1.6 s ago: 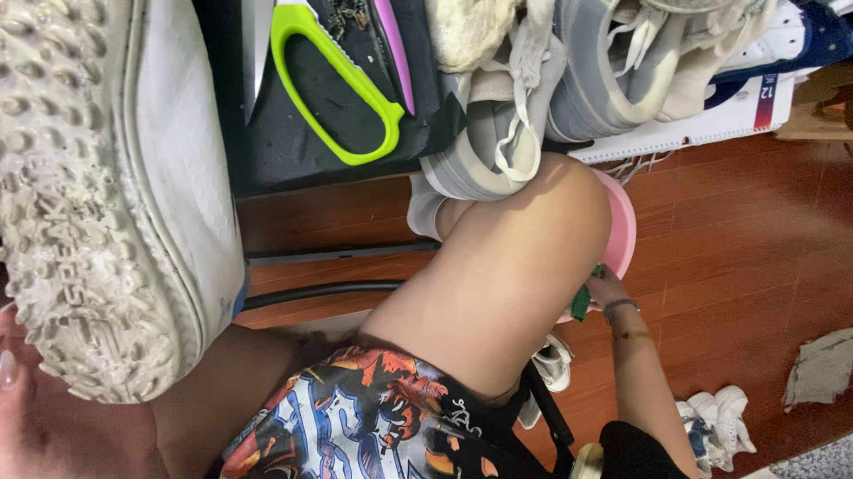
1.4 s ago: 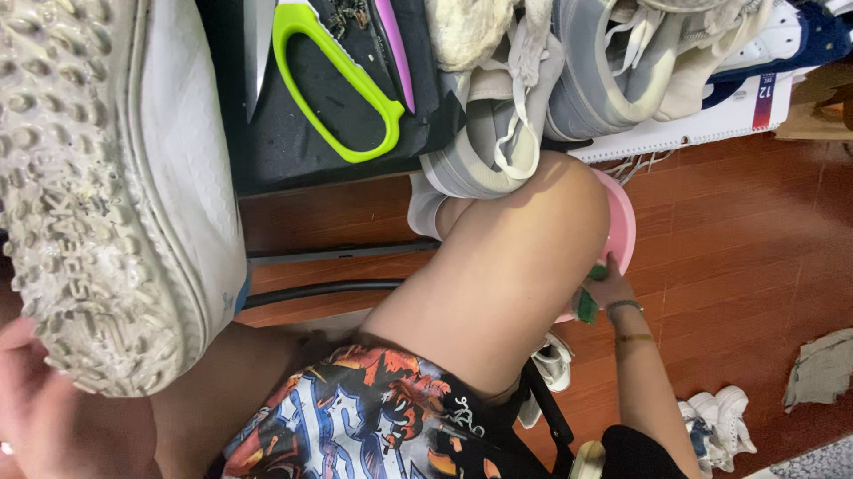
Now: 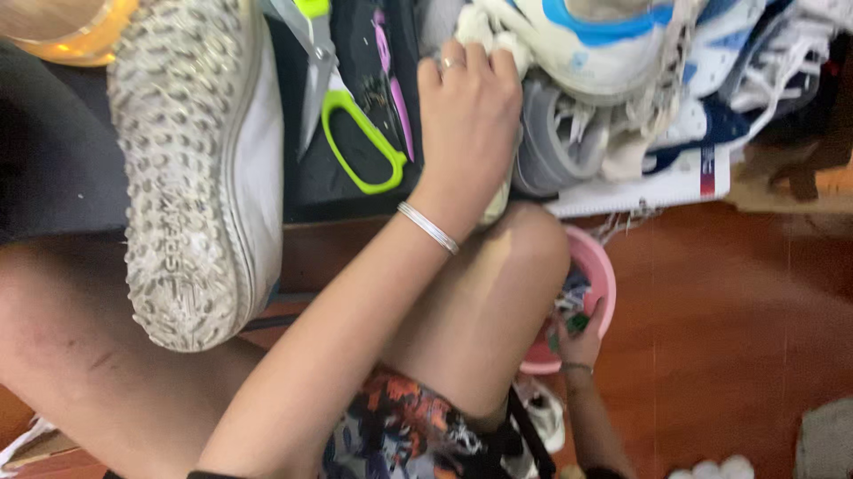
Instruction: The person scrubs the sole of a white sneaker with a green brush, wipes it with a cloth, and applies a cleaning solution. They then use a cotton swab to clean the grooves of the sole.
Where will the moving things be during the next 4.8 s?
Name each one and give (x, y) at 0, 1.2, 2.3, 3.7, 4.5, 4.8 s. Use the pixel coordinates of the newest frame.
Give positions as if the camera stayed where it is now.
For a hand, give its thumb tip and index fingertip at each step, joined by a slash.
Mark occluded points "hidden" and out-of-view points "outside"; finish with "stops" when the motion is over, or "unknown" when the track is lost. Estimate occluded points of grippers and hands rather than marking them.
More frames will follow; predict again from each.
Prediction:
green scrub brush: (574, 323) (663, 267) (517, 141) (560, 120) (570, 99) (602, 124)
off-white cleaning cloth: (488, 40) (519, 164) (511, 165) (511, 87) (498, 112) (506, 92)
left hand: (497, 87)/(494, 69) (470, 154)/(501, 140) (483, 139)/(503, 120) (502, 132)/(515, 60) (480, 149)/(493, 136) (474, 148)/(467, 72)
right hand: (561, 313)/(608, 297) (715, 247)/(697, 219) (558, 150)/(555, 103) (596, 108)/(563, 53) (599, 101)/(594, 40) (662, 131)/(636, 53)

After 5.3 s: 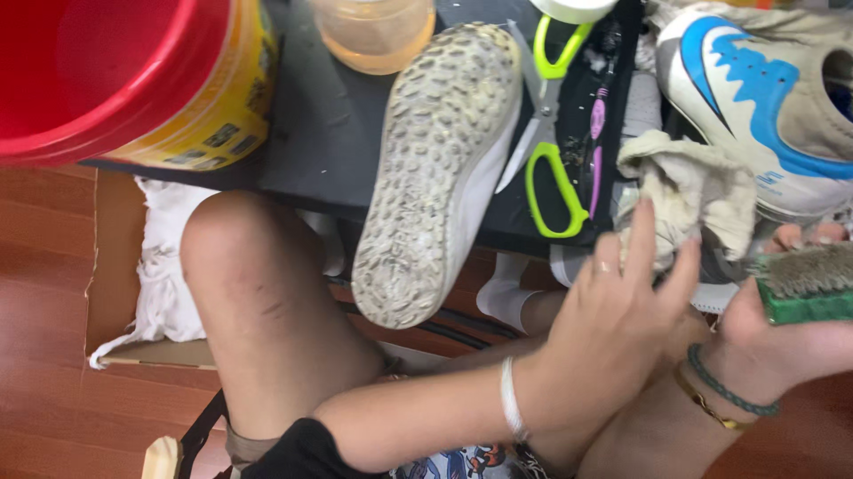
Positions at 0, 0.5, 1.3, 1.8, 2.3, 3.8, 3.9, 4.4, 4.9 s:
white sneaker with studded sole: (437, 173) (437, 173) (424, 178) (401, 199) (404, 199) (403, 205) (403, 205) (412, 199) (415, 202)
green scrub brush: (806, 283) (749, 253) (852, 299) (550, 212) hidden (442, 122) (426, 143) (504, 106) (421, 183)
left hand: (680, 308)/(697, 241) (427, 346)/(323, 280) (426, 292)/(343, 230) (398, 310)/(313, 230) (390, 294)/(322, 232) (371, 284)/(336, 235) (371, 283)/(335, 233) (384, 288)/(337, 227) (412, 299)/(338, 239)
right hand: outside/(840, 263) (843, 287)/(768, 221) outside (564, 200)/(602, 131) (796, 232)/outside (429, 161)/(406, 91) (426, 190)/(395, 128) (503, 146)/(472, 64) (435, 190)/(410, 121)

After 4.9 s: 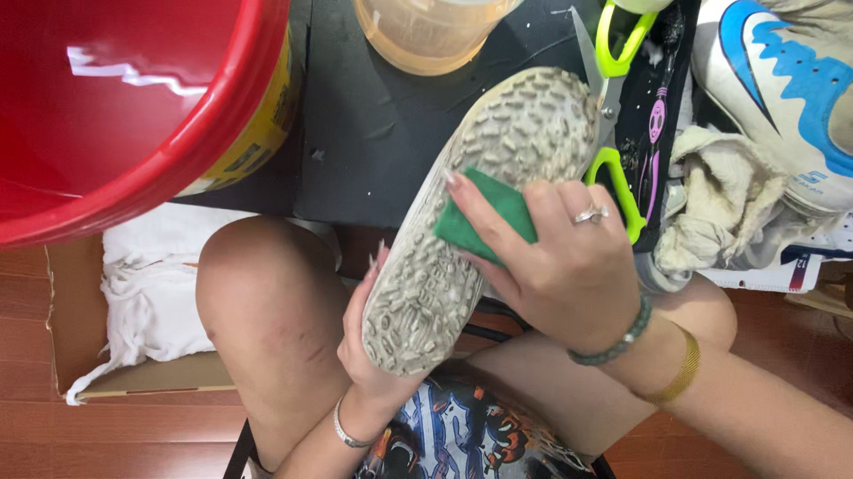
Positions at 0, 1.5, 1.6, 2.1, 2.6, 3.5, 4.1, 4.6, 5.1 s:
green scrub brush: (486, 216) (569, 93) (492, 179) (478, 170) (560, 91) (625, 86) (594, 62) (583, 75) (566, 67)
left hand: (456, 324)/(372, 270) (441, 325)/(391, 298) (439, 322)/(391, 296) (411, 322)/(391, 284) (443, 323)/(395, 291) (435, 319)/(383, 293) (441, 325)/(388, 298) (431, 317)/(387, 288) (437, 318)/(380, 293)
right hand: (495, 218)/(480, 147) (514, 161)/(516, 69) (488, 201)/(483, 113) (483, 180)/(480, 88) (531, 139)/(543, 55) (575, 133)/(599, 52) (554, 97)/(576, 13) (567, 109)/(581, 16) (539, 131)/(554, 50)

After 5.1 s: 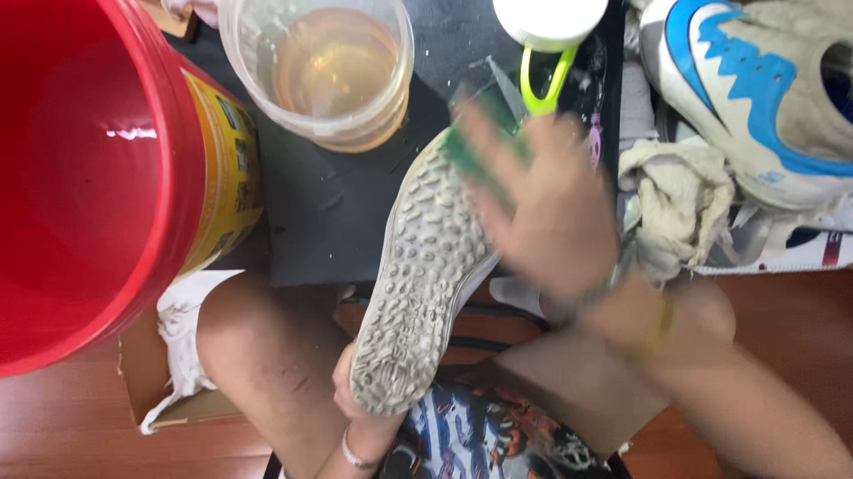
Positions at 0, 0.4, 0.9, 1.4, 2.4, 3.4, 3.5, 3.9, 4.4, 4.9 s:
white sneaker with studded sole: (431, 266) (449, 230) (455, 197) (444, 199) (454, 193) (456, 198) (453, 196) (451, 187) (448, 194) (441, 201)
green scrub brush: (485, 144) (521, 165) (426, 257) (482, 168) (447, 218) (378, 335) (409, 296) (363, 294) (363, 316) (494, 126)
left hand: (418, 351)/(361, 333) (431, 318)/(357, 265) (420, 300)/(352, 239) (417, 292)/(358, 239) (410, 292)/(366, 257) (408, 292)/(364, 247) (407, 292)/(361, 249) (408, 299)/(377, 266) (406, 290)/(372, 258) (415, 289)/(378, 264)
right hand: (470, 200)/(467, 133) (501, 202)/(495, 121) (430, 283)/(404, 208) (444, 237)/(424, 155) (416, 278)/(387, 203) (391, 343)/(339, 287) (395, 329)/(349, 266) (378, 329)/(332, 252) (371, 309)/(344, 241) (464, 155)/(466, 79)

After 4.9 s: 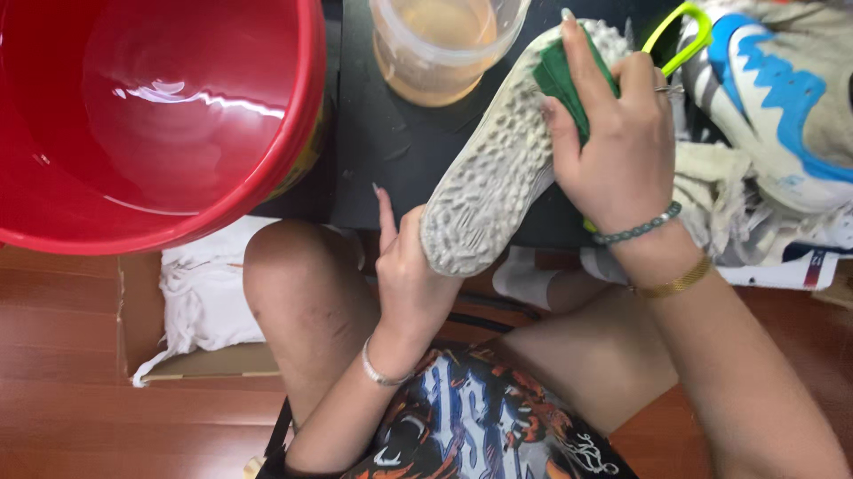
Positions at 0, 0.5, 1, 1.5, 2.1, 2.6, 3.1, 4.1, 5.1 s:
white sneaker with studded sole: (509, 153) (498, 184) (503, 188) (501, 189) (510, 189) (510, 185) (516, 173) (517, 171) (512, 181)
green scrub brush: (576, 80) (536, 130) (624, 35) (612, 40) (646, 31) (608, 129) (533, 204) (535, 182) (658, 41)
left hand: (472, 237)/(445, 207) (456, 265)/(429, 233) (443, 264)/(424, 244) (441, 262)/(425, 243) (447, 267)/(428, 247) (451, 267)/(429, 242) (448, 262)/(431, 240) stops
right hand: (540, 108)/(560, 33) (527, 156)/(539, 72) (566, 105)/(580, 17) (577, 94)/(596, 7) (611, 52)/outside (598, 145)/(618, 68) (543, 218)/(546, 142) (522, 218)/(528, 152) (619, 74)/outside

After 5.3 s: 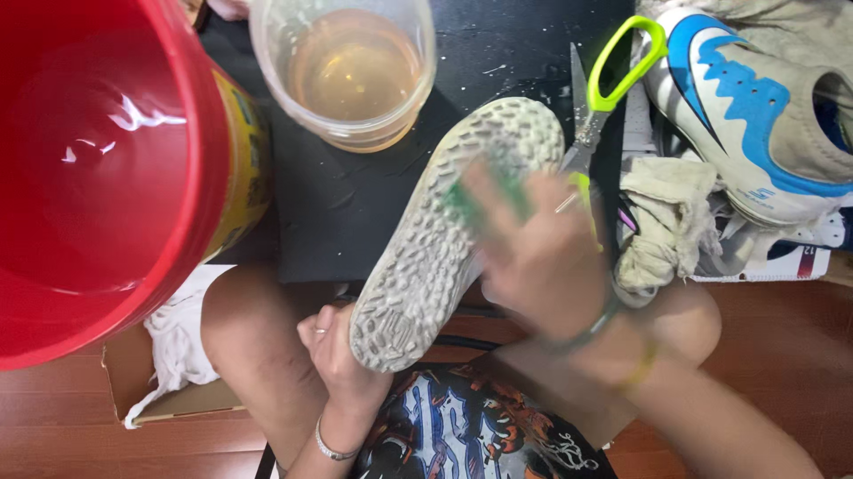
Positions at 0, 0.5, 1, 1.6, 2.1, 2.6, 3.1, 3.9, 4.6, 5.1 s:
white sneaker with studded sole: (450, 233) (464, 221) (486, 205) (495, 204) (479, 193) (459, 193) (466, 184) (475, 177) stops
green scrub brush: (490, 202) (434, 290) (428, 327) (428, 335) (505, 270) (473, 236) (424, 295) (466, 205) (458, 214) (499, 206)
left hand: (394, 317)/(374, 303) (398, 314)/(380, 301) (408, 294)/(394, 288) (422, 283)/(401, 280) (422, 278)/(392, 271) (408, 271)/(379, 270) (405, 267)/(382, 266) (414, 267)/(391, 272) (412, 259)/(390, 260) (415, 261)/(390, 253)
right hand: (477, 239)/(470, 168) (431, 312)/(414, 239) (434, 345)/(418, 278) (425, 347)/(402, 287) (494, 297)/(450, 252) (465, 247)/(424, 236) (428, 269)/(392, 263) (448, 260)/(409, 217) (443, 276)/(409, 226) (460, 257)/(444, 207)

